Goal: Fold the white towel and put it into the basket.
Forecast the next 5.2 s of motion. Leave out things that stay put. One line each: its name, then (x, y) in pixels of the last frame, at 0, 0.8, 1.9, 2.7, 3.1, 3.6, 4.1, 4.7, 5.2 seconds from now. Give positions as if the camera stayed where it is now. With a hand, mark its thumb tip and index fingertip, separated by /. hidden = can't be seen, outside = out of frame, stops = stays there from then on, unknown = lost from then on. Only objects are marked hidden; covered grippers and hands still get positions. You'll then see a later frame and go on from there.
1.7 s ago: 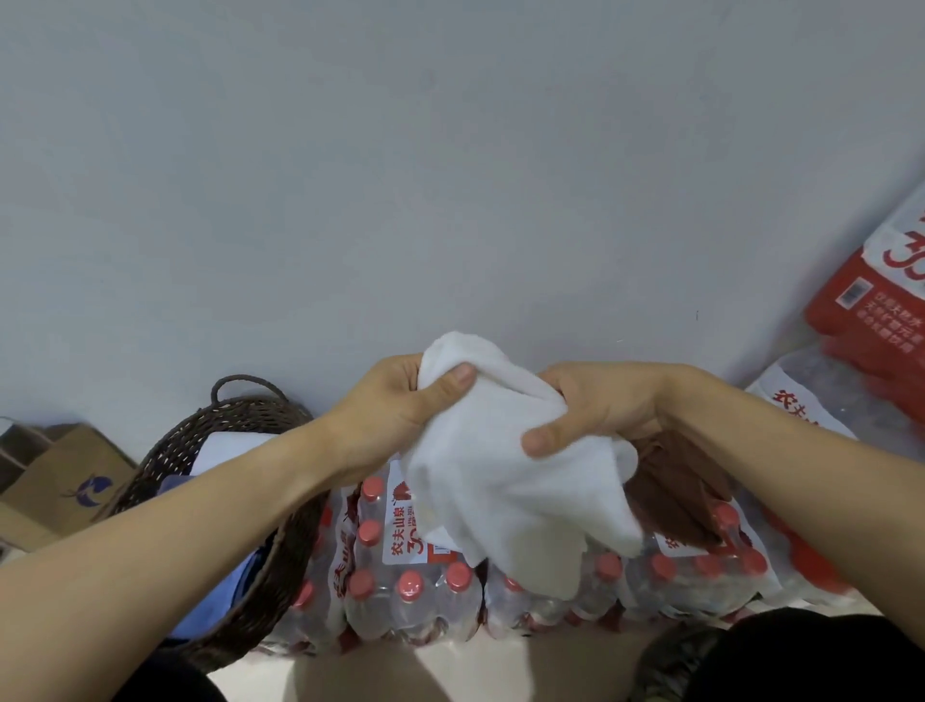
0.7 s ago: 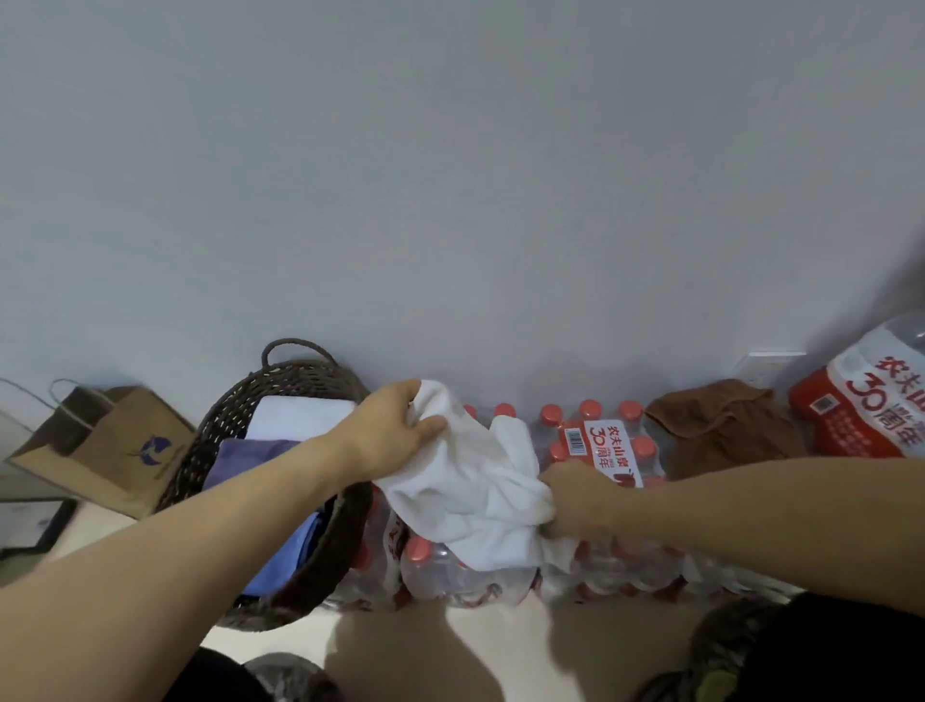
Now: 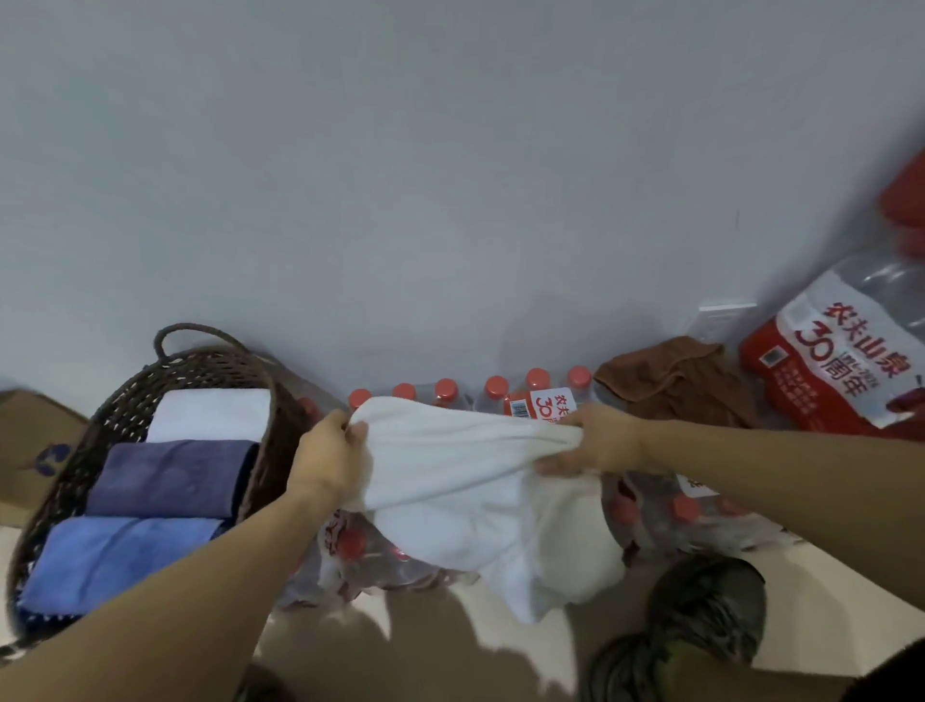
white towel: (484, 492) (491, 483) (494, 485) (491, 513) (491, 499) (497, 477) (485, 475) (486, 491) (514, 508)
left hand: (355, 422)/(352, 439) (365, 405)/(352, 419) (457, 565)/(444, 590) (415, 542)/(393, 553) (408, 490)/(365, 436) (428, 562)/(414, 572) (432, 487)/(401, 465) (451, 450)/(445, 428) (505, 464)/(497, 430)
right hand: (534, 471)/(545, 456) (568, 380)/(592, 382) (566, 558)/(581, 568) (605, 477)/(620, 507) (589, 448)/(635, 412) (463, 578)/(466, 553) (451, 517)/(469, 511) (478, 515)/(473, 451) (505, 455)/(497, 464)

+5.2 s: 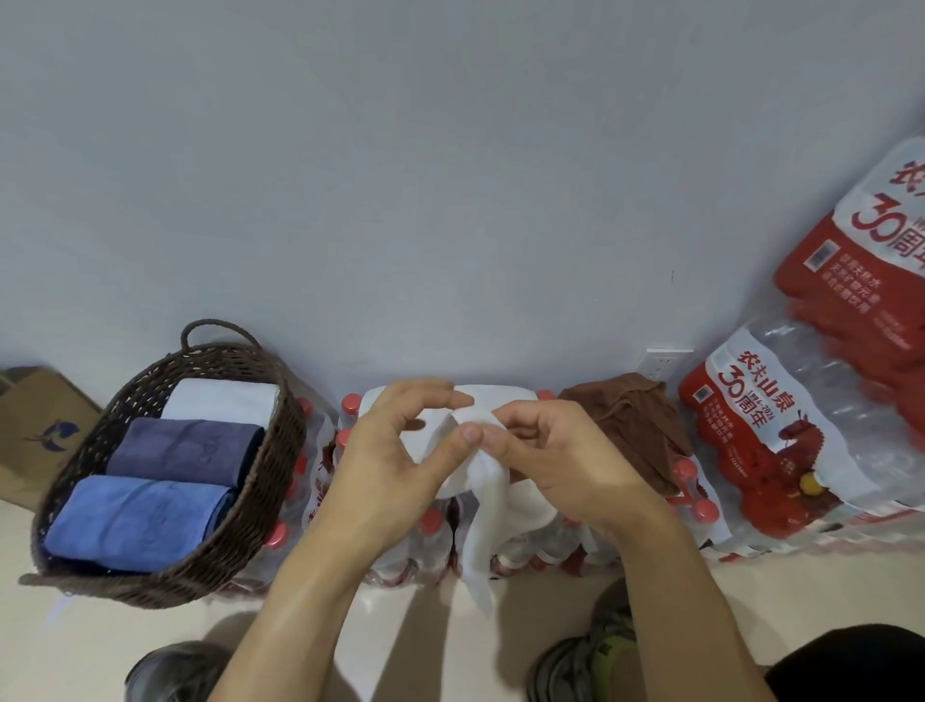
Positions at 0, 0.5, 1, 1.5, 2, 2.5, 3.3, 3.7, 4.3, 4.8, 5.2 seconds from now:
white towel: (480, 463) (464, 465) (469, 480) (462, 463) (456, 465) (458, 465) (453, 450) (459, 466) (458, 478) (440, 477) (444, 472)
left hand: (476, 426)/(472, 406) (426, 394)/(424, 421) (345, 411)/(346, 436) (389, 415)/(390, 411) (362, 377)/(361, 389) (376, 392)/(375, 391) (361, 371)/(362, 375) (364, 380)/(363, 393) (394, 384)/(378, 393) (385, 414)/(364, 405) (386, 517)/(367, 512)
right hand: (476, 425)/(470, 436) (468, 526)/(459, 475) (584, 494)/(571, 485) (524, 389)/(529, 394) (520, 376)/(528, 386) (512, 393)/(523, 396) (545, 388)/(547, 383) (559, 398)/(556, 404) (517, 388)/(514, 376) (389, 388)/(397, 385) (385, 387)/(391, 385)

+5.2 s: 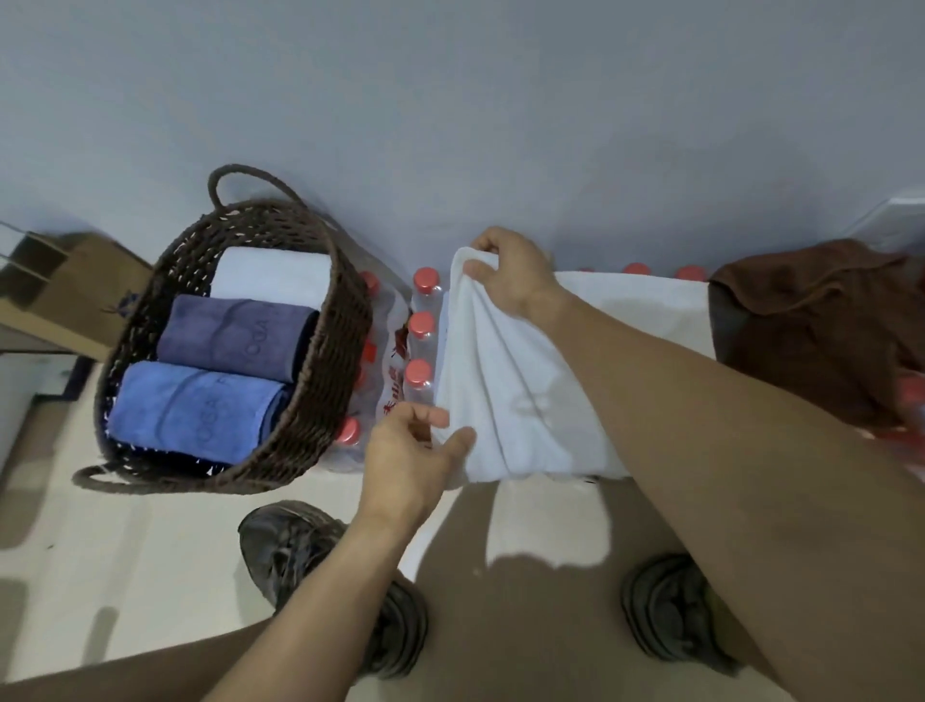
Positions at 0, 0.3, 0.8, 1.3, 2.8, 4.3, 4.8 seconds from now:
white towel: (542, 376) (551, 379) (520, 382) (522, 393) (534, 371) (542, 398) (545, 414)
left hand: (469, 429)/(446, 421) (480, 498)/(462, 509) (431, 494)/(422, 490) (412, 506)/(416, 530) (631, 340)/(643, 299) (435, 468)/(426, 465) (411, 472)/(416, 473)
right hand: (467, 262)/(473, 258) (471, 256)/(474, 254) (432, 260)/(437, 262) (435, 264)/(443, 266) (692, 441)/(699, 439) (653, 487)/(655, 483) (675, 506)/(685, 527)

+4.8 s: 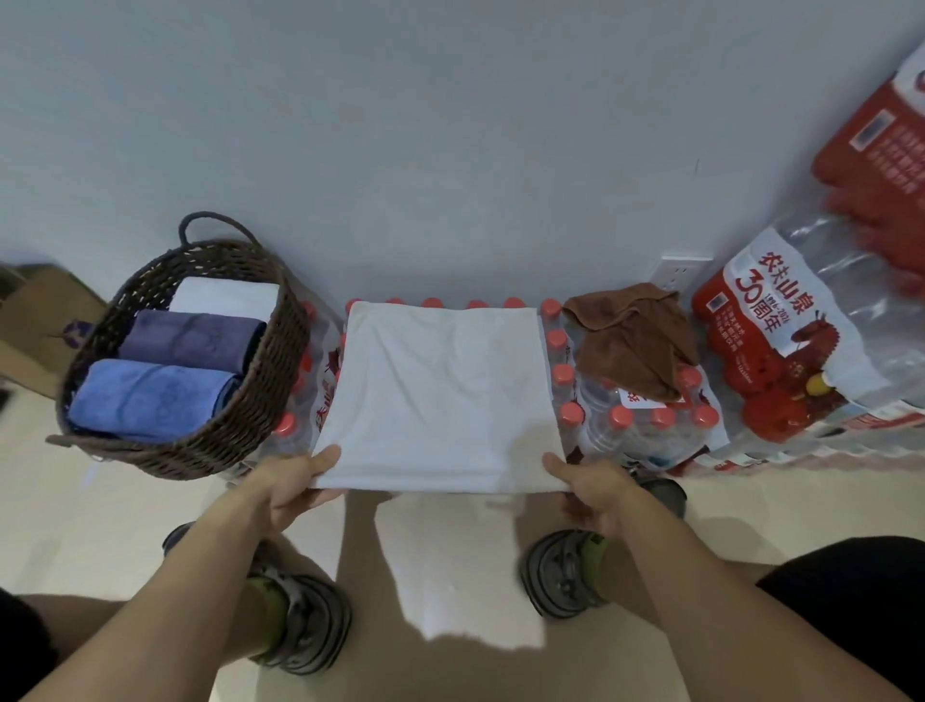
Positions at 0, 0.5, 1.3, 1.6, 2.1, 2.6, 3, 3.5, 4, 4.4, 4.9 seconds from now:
white towel: (445, 398) (446, 402) (449, 313) (447, 278) (464, 275) (450, 382) (451, 402) (452, 394) (451, 395) (453, 392) (477, 394)
left hand: (339, 451)/(344, 457) (322, 439)/(321, 436) (322, 308)/(321, 302) (313, 234)/(290, 221) (324, 182)/(303, 189) (338, 388)/(347, 397) (352, 374)/(355, 390) (360, 336)/(359, 349) (413, 382)/(405, 351) (415, 386)/(405, 347) (431, 387)/(419, 348)
right hand: (539, 458)/(549, 475) (550, 478)/(547, 484) (580, 296)/(566, 298) (640, 185)/(615, 192) (650, 167)/(626, 216) (587, 389)/(569, 399) (567, 381)/(558, 405) (545, 342)/(549, 364) (523, 372)/(557, 385) (510, 371)/(522, 369) (561, 359)/(565, 384)

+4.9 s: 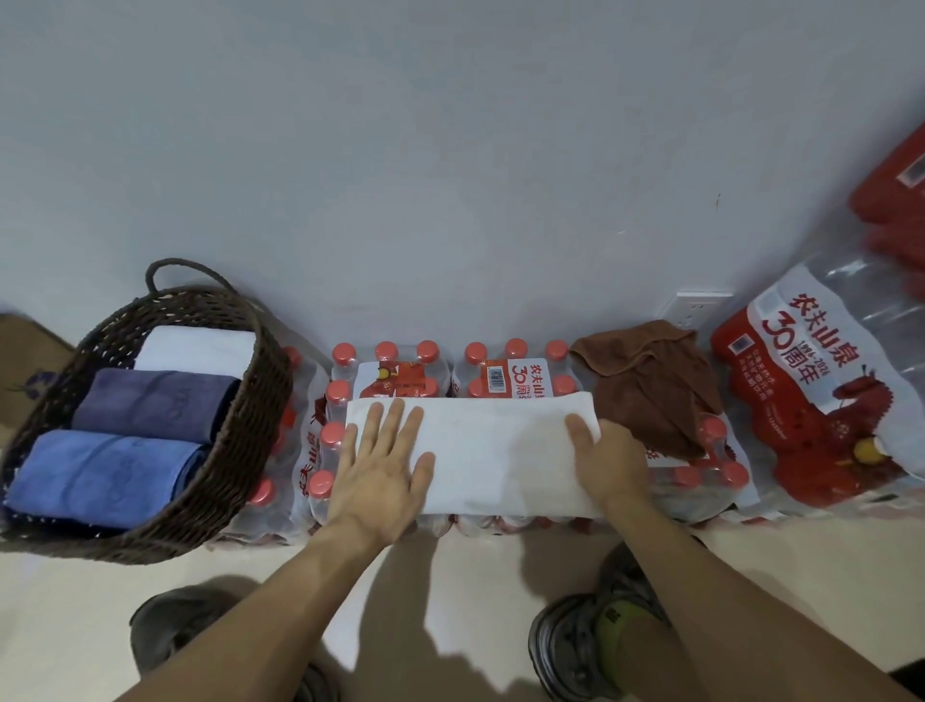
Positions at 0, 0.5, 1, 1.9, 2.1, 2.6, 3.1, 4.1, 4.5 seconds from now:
white towel: (477, 454) (463, 453) (409, 455) (440, 438) (455, 444) (538, 430) (533, 424) (525, 443) (518, 447)
left hand: (426, 449)/(413, 402) (441, 395)/(457, 422) (371, 457)/(373, 439) (401, 462)/(388, 437) (428, 450)/(435, 415) (479, 462)/(472, 406) (502, 490)/(509, 448) (499, 424)/(479, 401) (491, 428)/(479, 420)
right hand: (571, 413)/(576, 439) (450, 403)/(456, 414) (399, 438)/(395, 413) (420, 444)/(393, 346) (467, 469)/(451, 422) (573, 409)/(587, 386) (567, 508)/(560, 449) (553, 428)/(563, 413) (554, 417)/(561, 420)

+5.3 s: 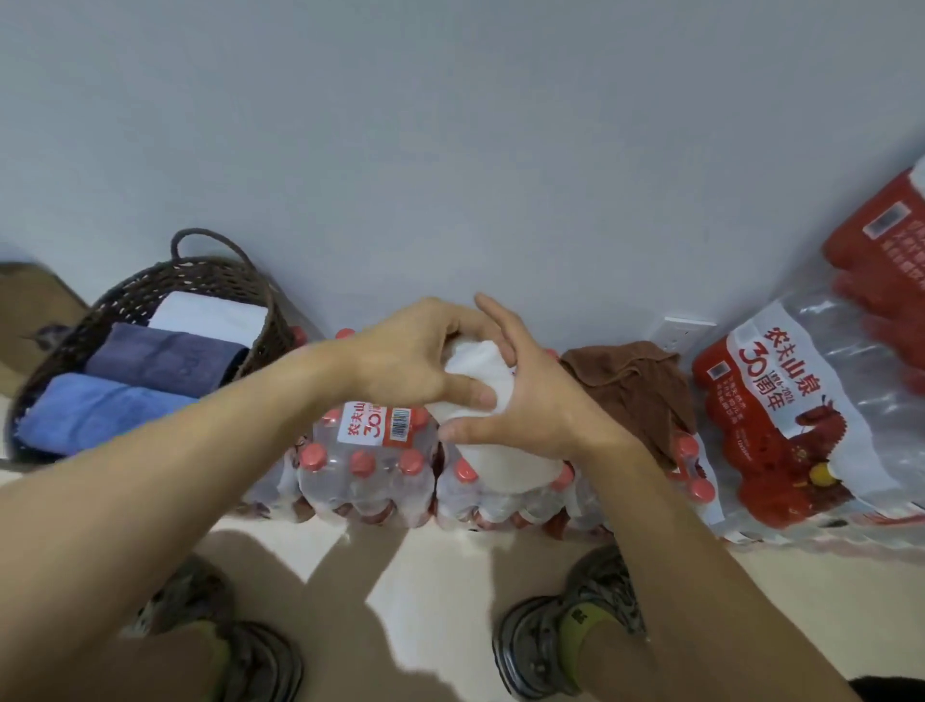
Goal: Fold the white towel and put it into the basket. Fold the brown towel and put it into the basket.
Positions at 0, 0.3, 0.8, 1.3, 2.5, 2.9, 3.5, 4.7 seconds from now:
white towel: (488, 412) (368, 376) (255, 302) (272, 324) (191, 305) stops
brown towel: (636, 394) (636, 394) (636, 394) (636, 394) (636, 394) (629, 393) (586, 390) (403, 392)
left hand: (494, 399)/(512, 365) (333, 305)/(345, 291) (139, 257)/(149, 243) (167, 273)/(174, 263) (350, 270)/(338, 271) (602, 393)/(599, 366) (617, 366)/(583, 364) (390, 291)/(389, 308)
right hand: (440, 430)/(472, 293) (328, 375)/(339, 362) (184, 274)/(214, 240) (192, 292)/(192, 279) (462, 321)/(465, 300) (633, 428)/(650, 363) (598, 395)/(603, 358) (445, 427)/(447, 395)

